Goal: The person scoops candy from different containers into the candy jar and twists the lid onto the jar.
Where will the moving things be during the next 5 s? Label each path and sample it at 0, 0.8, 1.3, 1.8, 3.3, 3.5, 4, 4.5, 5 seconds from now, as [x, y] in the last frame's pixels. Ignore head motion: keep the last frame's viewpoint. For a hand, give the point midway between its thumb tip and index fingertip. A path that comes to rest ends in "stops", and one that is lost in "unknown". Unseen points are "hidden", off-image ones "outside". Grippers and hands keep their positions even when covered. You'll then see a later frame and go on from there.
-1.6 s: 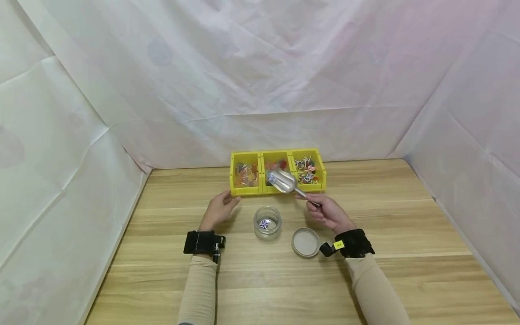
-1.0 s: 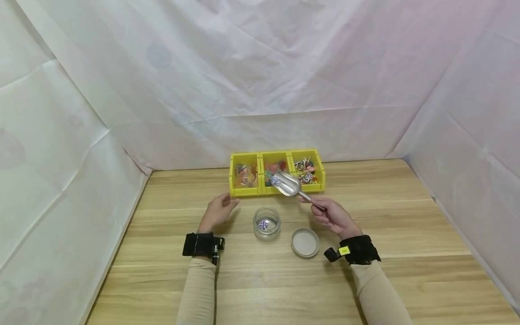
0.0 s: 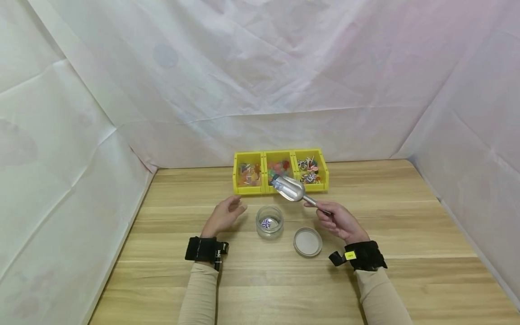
metal candy scoop: [294, 190] [293, 191] [293, 192] [292, 193] [292, 194] [291, 194] [291, 196] [288, 201] [287, 204]
left hand: [243, 202] [256, 208] [261, 214] [268, 221] [269, 215] stops

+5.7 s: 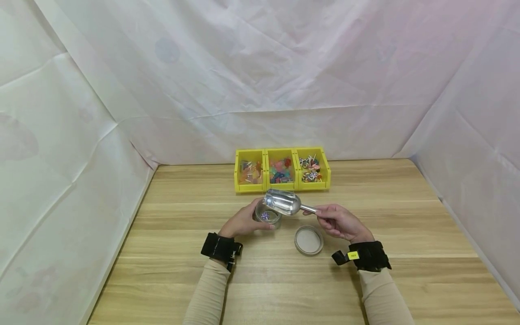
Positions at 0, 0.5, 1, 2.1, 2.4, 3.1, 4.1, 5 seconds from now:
metal candy scoop: [288, 204] [289, 204] [289, 204] [288, 205] [288, 204] [288, 204] [287, 200] [280, 190]
right hand: [312, 216] [313, 216] [312, 216] [312, 217] [311, 216] [311, 215] [310, 212] [301, 203]

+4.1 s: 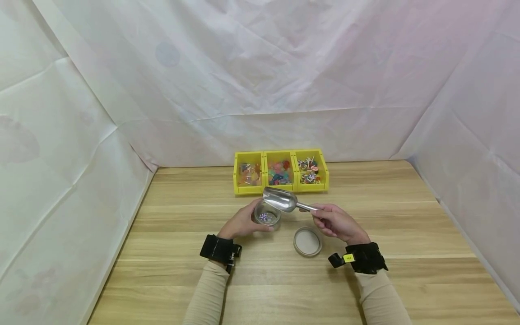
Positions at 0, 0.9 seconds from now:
metal candy scoop: [285, 201] [279, 191]
right hand: [308, 213] [299, 204]

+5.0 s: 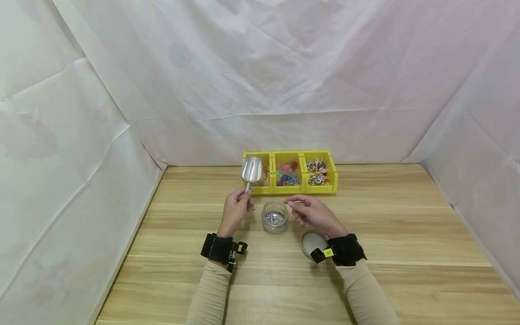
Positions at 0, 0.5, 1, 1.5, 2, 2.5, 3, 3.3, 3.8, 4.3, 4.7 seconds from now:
right hand: [287, 204] [299, 200] [311, 194] [324, 191] [322, 191] [322, 195] [319, 194] stops

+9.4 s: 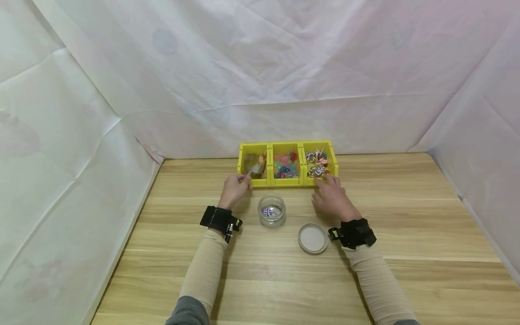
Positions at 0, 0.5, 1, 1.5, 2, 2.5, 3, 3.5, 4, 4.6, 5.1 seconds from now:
left hand: [250, 180] [253, 179] [250, 179] [250, 179] [249, 180] [247, 180] [245, 183] [243, 179] [245, 185] [245, 188] [243, 190]

